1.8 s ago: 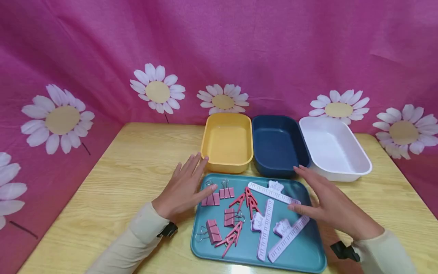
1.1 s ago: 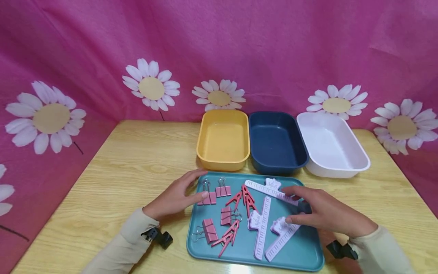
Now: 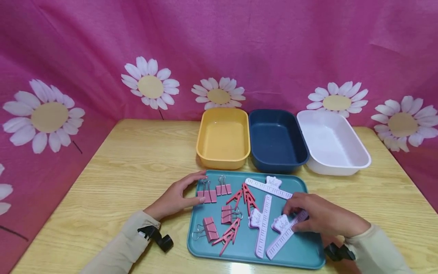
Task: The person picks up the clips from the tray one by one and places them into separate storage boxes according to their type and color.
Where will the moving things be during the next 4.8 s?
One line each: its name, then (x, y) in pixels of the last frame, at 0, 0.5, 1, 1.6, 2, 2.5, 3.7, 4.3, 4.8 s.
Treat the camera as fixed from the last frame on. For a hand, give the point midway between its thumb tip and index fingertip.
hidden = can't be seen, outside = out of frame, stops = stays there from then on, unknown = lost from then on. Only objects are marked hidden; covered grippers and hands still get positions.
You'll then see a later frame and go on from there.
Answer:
long lavender bag clip: (285, 233) (285, 233) (285, 233) (286, 234) (284, 231) (283, 218) (305, 149) (320, 138) (324, 142)
left hand: (210, 185) (210, 186) (206, 180) (200, 163) (201, 153) (205, 143) (212, 147) stops
right hand: (285, 218) (286, 220) (285, 220) (287, 219) (292, 218) (294, 208) (315, 147) (328, 137) (330, 139)

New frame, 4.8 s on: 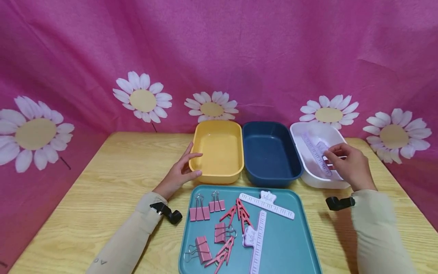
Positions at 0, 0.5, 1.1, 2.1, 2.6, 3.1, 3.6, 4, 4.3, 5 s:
long lavender bag clip: (318, 154) (312, 162) (310, 164) stops
right hand: (323, 151) (317, 156) (315, 160) (317, 155) (302, 156) (279, 184) (272, 198) (270, 197) (271, 197) (274, 195)

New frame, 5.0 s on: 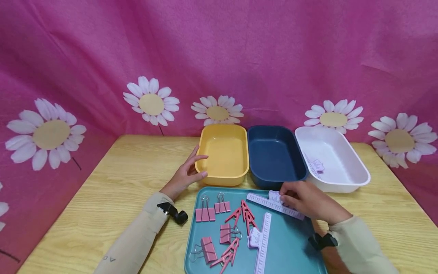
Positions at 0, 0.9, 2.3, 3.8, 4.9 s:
long lavender bag clip: (275, 205) (281, 180) (327, 152) (326, 168) (324, 168)
right hand: (280, 197) (290, 174) (332, 150) (331, 164) (330, 164)

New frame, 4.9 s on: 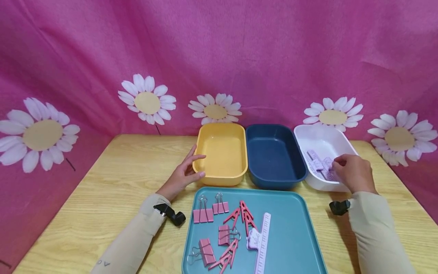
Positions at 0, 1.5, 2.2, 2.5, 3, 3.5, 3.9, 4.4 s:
long lavender bag clip: (261, 244) (261, 244) (261, 244) (260, 246) (265, 248) (266, 249) (268, 248) (269, 252)
right hand: (330, 163) (261, 214) (261, 230) (265, 231) (273, 237) (276, 240) (276, 242) (273, 238)

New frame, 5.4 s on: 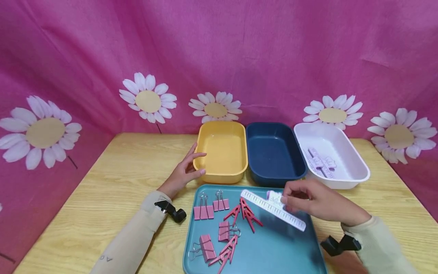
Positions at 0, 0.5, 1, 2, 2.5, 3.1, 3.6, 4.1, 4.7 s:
long lavender bag clip: (274, 209) (298, 175) (311, 157) (328, 146) (339, 148) (345, 155) (342, 160) (338, 163) (338, 163)
right hand: (283, 200) (307, 174) (319, 157) (335, 145) (344, 148) (349, 154) (347, 158) stops

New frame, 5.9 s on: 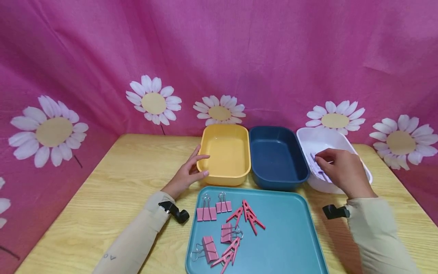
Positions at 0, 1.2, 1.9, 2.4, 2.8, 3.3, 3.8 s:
red plastic clothespin: (253, 218) (253, 218) (253, 218) (253, 217) (253, 216) (255, 214) (259, 208)
right hand: (313, 156) (254, 202) (247, 212) (246, 212) (248, 213) (255, 213) (260, 208)

